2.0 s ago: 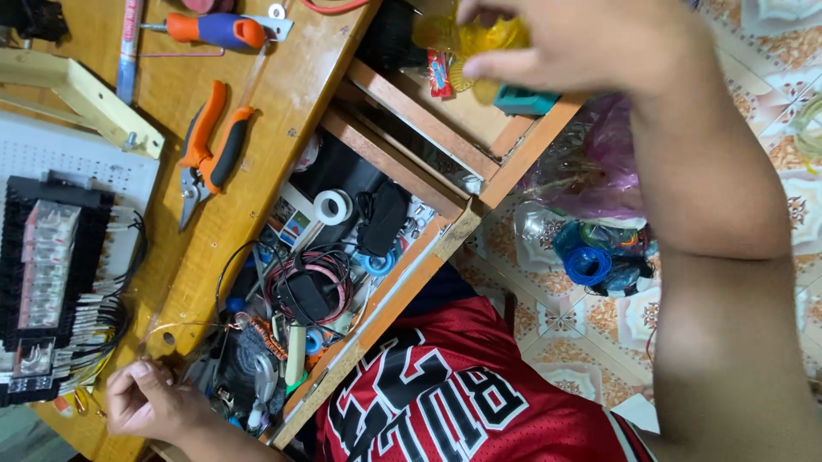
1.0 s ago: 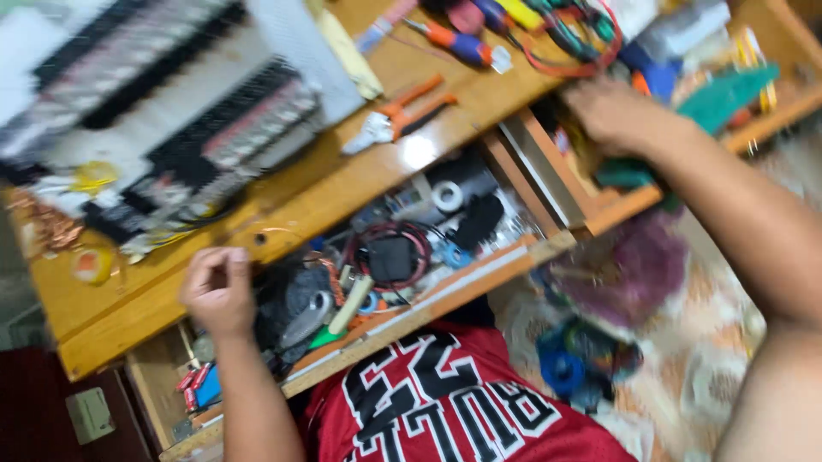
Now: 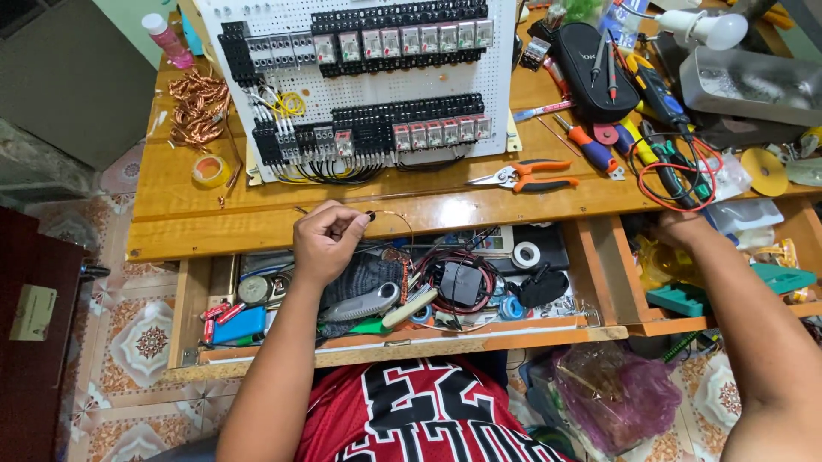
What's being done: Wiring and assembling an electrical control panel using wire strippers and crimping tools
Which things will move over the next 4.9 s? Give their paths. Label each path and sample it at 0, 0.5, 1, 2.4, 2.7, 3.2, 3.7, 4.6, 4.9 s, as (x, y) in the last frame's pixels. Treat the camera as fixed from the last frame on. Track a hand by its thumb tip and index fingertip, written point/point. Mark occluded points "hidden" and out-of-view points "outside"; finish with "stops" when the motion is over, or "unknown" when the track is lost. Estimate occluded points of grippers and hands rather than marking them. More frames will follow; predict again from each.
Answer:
green-handled crimping tool: hidden hidden hidden (622, 206) (547, 197) (470, 211) (408, 213) (421, 220) (437, 228)
yellowish rubber tube: hidden hidden (658, 244) (712, 342) (737, 366) (674, 277) (618, 266) stops
thin dark wire: (375, 213) (378, 212) (379, 210) (315, 209) stops
left hand: (365, 217)/(362, 222) (368, 216)/(364, 222) (370, 212)/(365, 219) (591, 273)/(592, 233) (543, 248)/(543, 241) (461, 271)/(470, 252) (400, 259)/(406, 237) (406, 281)/(374, 277) (412, 286)/(379, 282)
right hand: (650, 235)/(659, 230) (650, 234)/(657, 224) (713, 271)/(681, 246) (687, 261)/(670, 266) (742, 327)/(745, 264) (699, 258)/(692, 212) unknown

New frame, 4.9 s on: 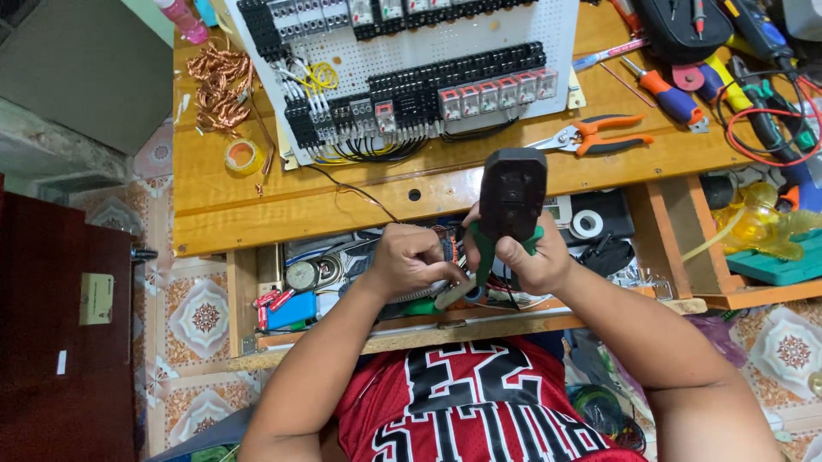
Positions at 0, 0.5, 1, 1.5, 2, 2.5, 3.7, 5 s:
green-handled crimping tool: (509, 216) (497, 212) (499, 206) (495, 210) (496, 219) (506, 193) (517, 204) (512, 199)
left hand: (473, 274)/(435, 270) (470, 269)/(436, 264) (468, 264)/(436, 263) (468, 262)/(433, 260) (468, 261)/(431, 262) (467, 256)/(436, 258) stops
right hand: (491, 240)/(457, 226) (475, 216)/(457, 247) (504, 214)/(456, 220) (495, 218)/(453, 234) (499, 225)/(446, 238) (541, 183)/(468, 191) (554, 207)/(477, 208) (558, 196)/(475, 209)

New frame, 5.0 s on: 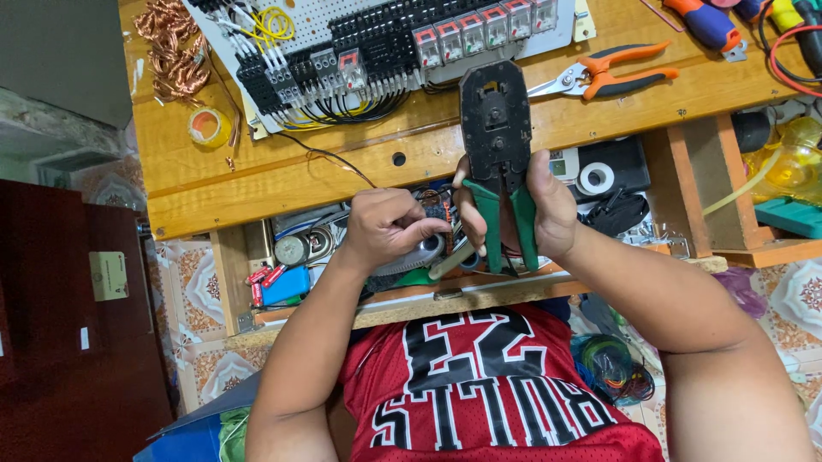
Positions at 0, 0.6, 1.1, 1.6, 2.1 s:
left hand: (451, 221)/(418, 228) (452, 222)/(418, 229) (451, 221)/(418, 228) (451, 220)/(418, 228) (450, 232)/(431, 210)
right hand: (551, 158)/(456, 177) (551, 151)/(457, 173) (553, 147)/(457, 168) (550, 145)/(457, 166) (532, 157)/(459, 137)

